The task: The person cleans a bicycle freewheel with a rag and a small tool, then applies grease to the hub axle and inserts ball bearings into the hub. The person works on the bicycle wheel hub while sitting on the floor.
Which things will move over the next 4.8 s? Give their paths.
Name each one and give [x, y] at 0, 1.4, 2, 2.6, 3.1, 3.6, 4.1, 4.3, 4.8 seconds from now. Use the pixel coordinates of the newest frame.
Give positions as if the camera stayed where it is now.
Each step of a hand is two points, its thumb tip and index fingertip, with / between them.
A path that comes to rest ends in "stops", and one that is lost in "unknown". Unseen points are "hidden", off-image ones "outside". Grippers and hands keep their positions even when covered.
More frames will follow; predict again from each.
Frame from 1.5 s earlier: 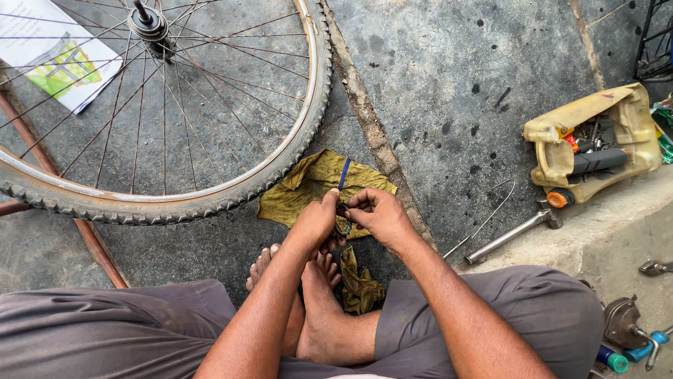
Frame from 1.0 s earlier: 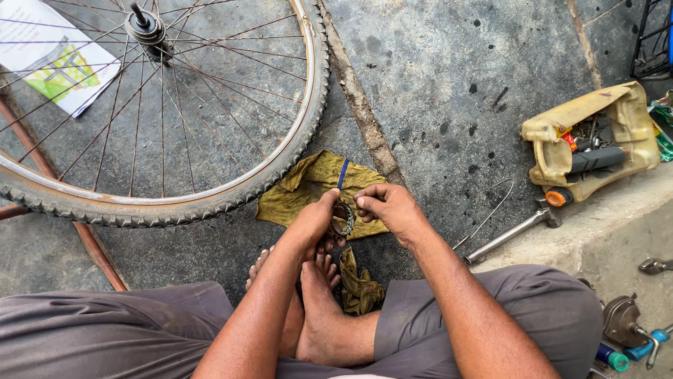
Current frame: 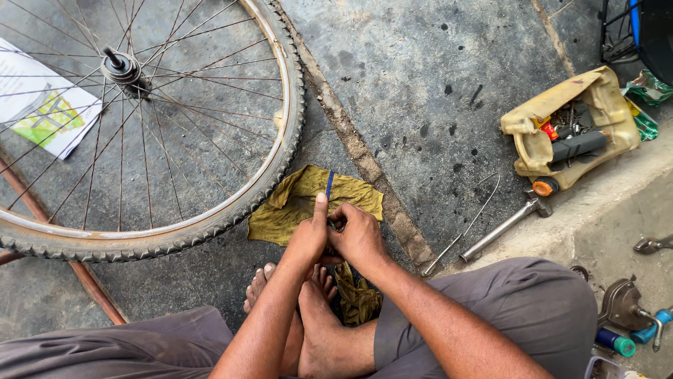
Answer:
left hand: [318, 194]/[339, 233] [311, 197]/[324, 226] [326, 198]/[345, 224] [326, 198]/[341, 224] [326, 198]/[335, 222] stops
right hand: [324, 226]/[337, 220] [358, 221]/[352, 218] [352, 213]/[344, 208] [353, 216]/[345, 211] [353, 219]/[342, 207] [353, 227]/[348, 202] [352, 232]/[343, 197] [351, 228]/[344, 198] [357, 195]/[342, 190]

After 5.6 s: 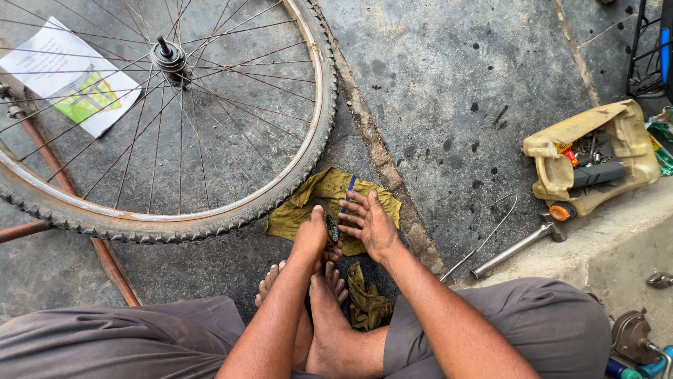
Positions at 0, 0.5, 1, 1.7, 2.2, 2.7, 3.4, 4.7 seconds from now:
toothed metal freewheel ring: [331, 230] [353, 231] [366, 236] [331, 227] [329, 228] [323, 230] [322, 232] [334, 234]
left hand: [316, 207]/[331, 229] [338, 207]/[357, 230] [354, 209]/[373, 237] [317, 201]/[332, 225] [316, 203]/[325, 221] [310, 207]/[319, 223] [308, 208]/[316, 223] [322, 207]/[334, 226]
right hand: [375, 192]/[348, 194] [369, 223]/[365, 221] [378, 233]/[378, 224] [362, 236]/[362, 231] [364, 237]/[358, 230] [363, 239]/[362, 233] [359, 244]/[358, 235] [368, 220]/[365, 218]

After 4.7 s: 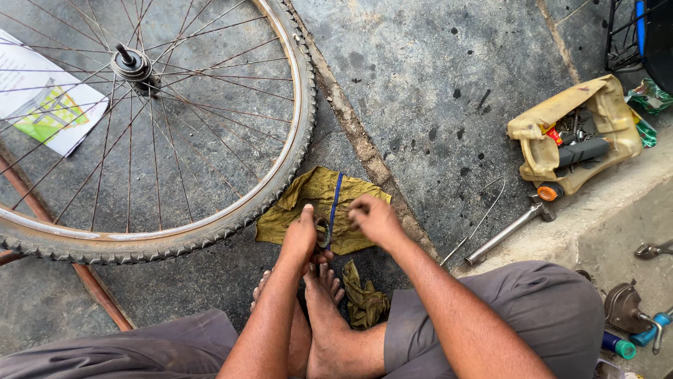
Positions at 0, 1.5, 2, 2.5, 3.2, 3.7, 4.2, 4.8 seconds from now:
toothed metal freewheel ring: [321, 233] [308, 233] [312, 231] [323, 231] [325, 232] [328, 233] [308, 230] [307, 233]
left hand: [307, 206]/[321, 224] [295, 211]/[308, 223] [293, 210]/[315, 217] [309, 208]/[324, 228] [312, 208]/[328, 225] [315, 208]/[330, 228] [298, 206]/[304, 218] [295, 207]/[303, 217]
right hand: [355, 215]/[352, 214] [344, 213]/[342, 208] [338, 208]/[346, 207] [332, 223]/[336, 220] [337, 223]/[338, 225] [337, 225]/[340, 226] [345, 228]/[347, 223] [352, 212]/[358, 213]

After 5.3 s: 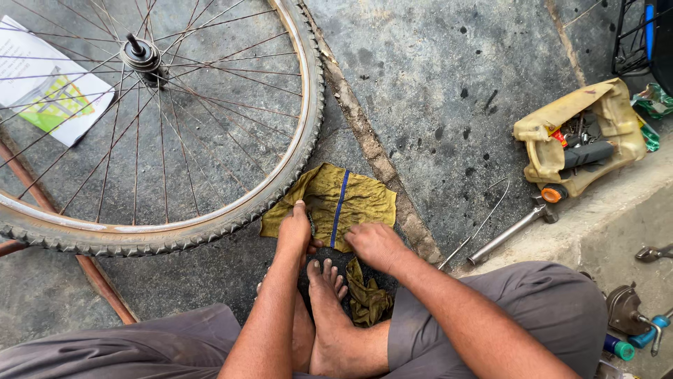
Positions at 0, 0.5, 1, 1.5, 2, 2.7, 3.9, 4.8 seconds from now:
toothed metal freewheel ring: [310, 226] [317, 225] [333, 229] [332, 224] [335, 217] [343, 225] [364, 287] [372, 293]
left hand: [298, 201]/[309, 216] [303, 201]/[318, 220] [319, 204]/[331, 221] [320, 203]/[334, 219] [322, 196]/[338, 203] [331, 197]/[349, 212] [361, 250]/[376, 277] [365, 259]/[395, 282]
right hand: [355, 243]/[354, 239] [355, 219]/[359, 220] [343, 221]/[345, 217] [349, 216]/[349, 214] [345, 218]/[351, 216] [375, 214]/[365, 202] [427, 300]/[380, 289] [418, 326]/[394, 321]

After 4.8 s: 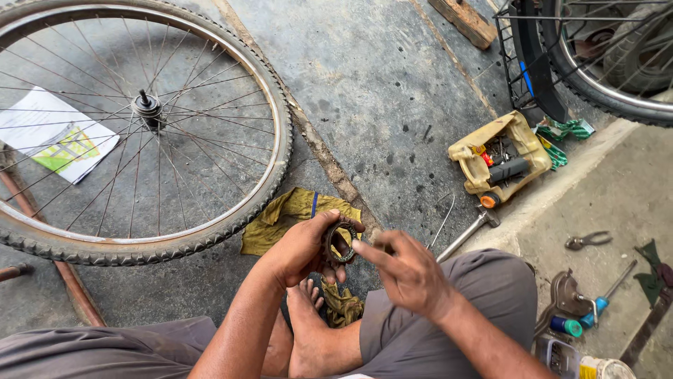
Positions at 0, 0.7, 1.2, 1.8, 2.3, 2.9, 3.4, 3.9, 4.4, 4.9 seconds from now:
toothed metal freewheel ring: [341, 242] [340, 244] [343, 236] [347, 238] [344, 248] [346, 265] [345, 268] [349, 271] [348, 274] [337, 272]
left hand: [331, 213]/[358, 232] [331, 212]/[349, 239] [329, 210]/[360, 219] [329, 216]/[360, 210] [325, 219]/[358, 222] [332, 240]/[358, 229] [342, 290]/[354, 230] [343, 306]/[350, 232] [347, 314]/[356, 238] [330, 317]/[336, 255]
right hand: [380, 261]/[357, 243] [381, 260]/[355, 238] [375, 265]/[353, 237] [383, 262]/[372, 230] [388, 269]/[359, 257] [392, 259]/[369, 252] [368, 301]/[351, 269] [383, 290]/[371, 271] [363, 306]/[351, 276] [373, 307]/[370, 275]

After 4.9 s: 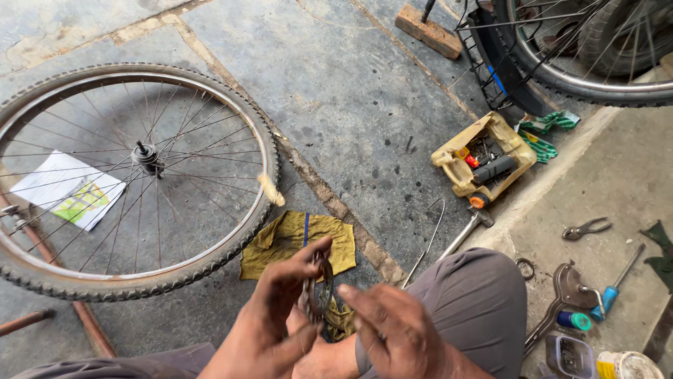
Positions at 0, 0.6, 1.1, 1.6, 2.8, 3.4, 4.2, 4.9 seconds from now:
toothed metal freewheel ring: [318, 286] [316, 307] [283, 271] [231, 242] [224, 236] [240, 236] [288, 255] [298, 269]
left hand: [316, 330]/[314, 270] [320, 341]/[308, 285] [293, 305]/[266, 245] [210, 243]/[215, 217] [227, 242]/[213, 217] [250, 257]/[224, 214] [294, 278]/[279, 227] [296, 296]/[299, 239]
right hand: [359, 318]/[346, 286] [351, 343]/[341, 310] [360, 289]/[345, 267] [305, 247]/[303, 240] [292, 233]/[299, 229] [292, 233]/[295, 229] [303, 253]/[305, 255] [325, 270]/[308, 265]

